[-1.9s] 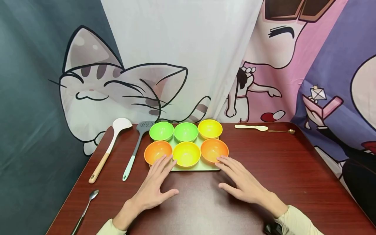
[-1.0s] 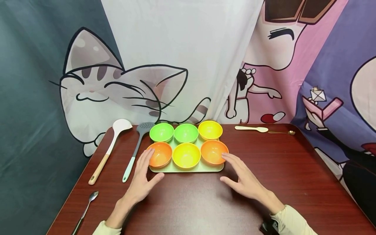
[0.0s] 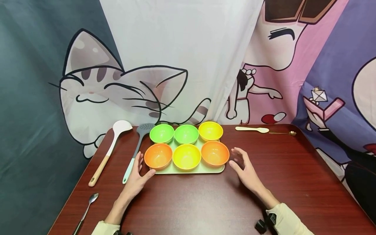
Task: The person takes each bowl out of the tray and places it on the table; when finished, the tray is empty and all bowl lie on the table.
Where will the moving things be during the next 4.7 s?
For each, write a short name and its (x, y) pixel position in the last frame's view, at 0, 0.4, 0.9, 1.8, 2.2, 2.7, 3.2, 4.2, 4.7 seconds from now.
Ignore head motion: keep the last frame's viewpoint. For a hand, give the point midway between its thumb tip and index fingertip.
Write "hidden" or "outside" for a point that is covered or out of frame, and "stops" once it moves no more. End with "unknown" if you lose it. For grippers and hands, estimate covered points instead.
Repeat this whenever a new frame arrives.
right hand: (232, 156) (235, 152) (230, 150) (224, 147) (223, 146) (223, 146) (224, 146) (226, 146) (228, 146)

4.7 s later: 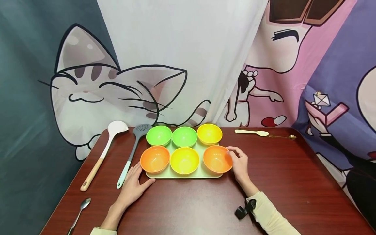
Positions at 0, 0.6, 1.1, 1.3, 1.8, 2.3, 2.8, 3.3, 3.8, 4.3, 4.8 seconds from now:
orange plastic bowl: (218, 159) (226, 156) (237, 153) (242, 151) (257, 147) (272, 147) (287, 147) (296, 145) (301, 145) stops
right hand: (228, 150) (236, 148) (248, 145) (254, 145) (270, 143) (287, 144) (306, 148) (314, 152) (318, 154) stops

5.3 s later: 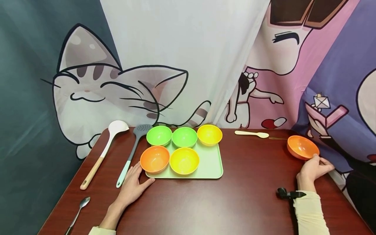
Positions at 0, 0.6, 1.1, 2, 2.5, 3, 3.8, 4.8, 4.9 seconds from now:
right hand: (322, 157) (320, 161) (314, 165) (292, 162) (284, 160) (278, 158) (271, 156) (260, 153) (258, 152)

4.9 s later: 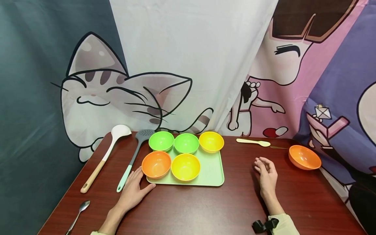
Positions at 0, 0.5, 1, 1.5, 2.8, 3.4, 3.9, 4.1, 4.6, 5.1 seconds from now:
right hand: (260, 160) (253, 156) (247, 155) (242, 153) (231, 145) (226, 143) (223, 141) (222, 140) (224, 143) (224, 143)

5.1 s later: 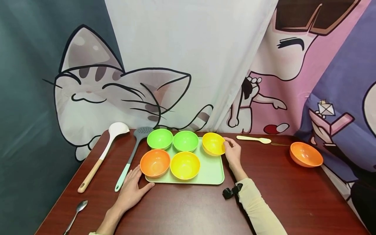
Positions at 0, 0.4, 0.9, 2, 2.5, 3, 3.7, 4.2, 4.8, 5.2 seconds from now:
yellow plastic bowl: (214, 144) (216, 144) (220, 145) (236, 148) (246, 150) (259, 153) (270, 157) (273, 159) (272, 158) (275, 155)
right hand: (224, 141) (227, 140) (231, 141) (249, 144) (261, 147) (274, 151) (288, 157) (291, 160) stops

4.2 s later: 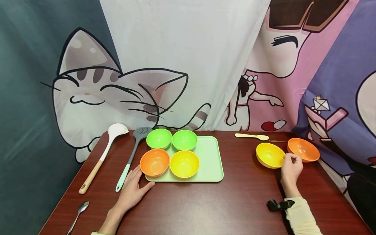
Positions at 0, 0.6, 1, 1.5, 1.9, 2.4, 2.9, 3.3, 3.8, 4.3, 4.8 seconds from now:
yellow plastic bowl: (270, 155) (270, 154) (273, 152) (277, 150) stops
right hand: (288, 156) (286, 157) (288, 157) (291, 157) (292, 156) (293, 157) (294, 159) (288, 162) (275, 162) (266, 159) (252, 155)

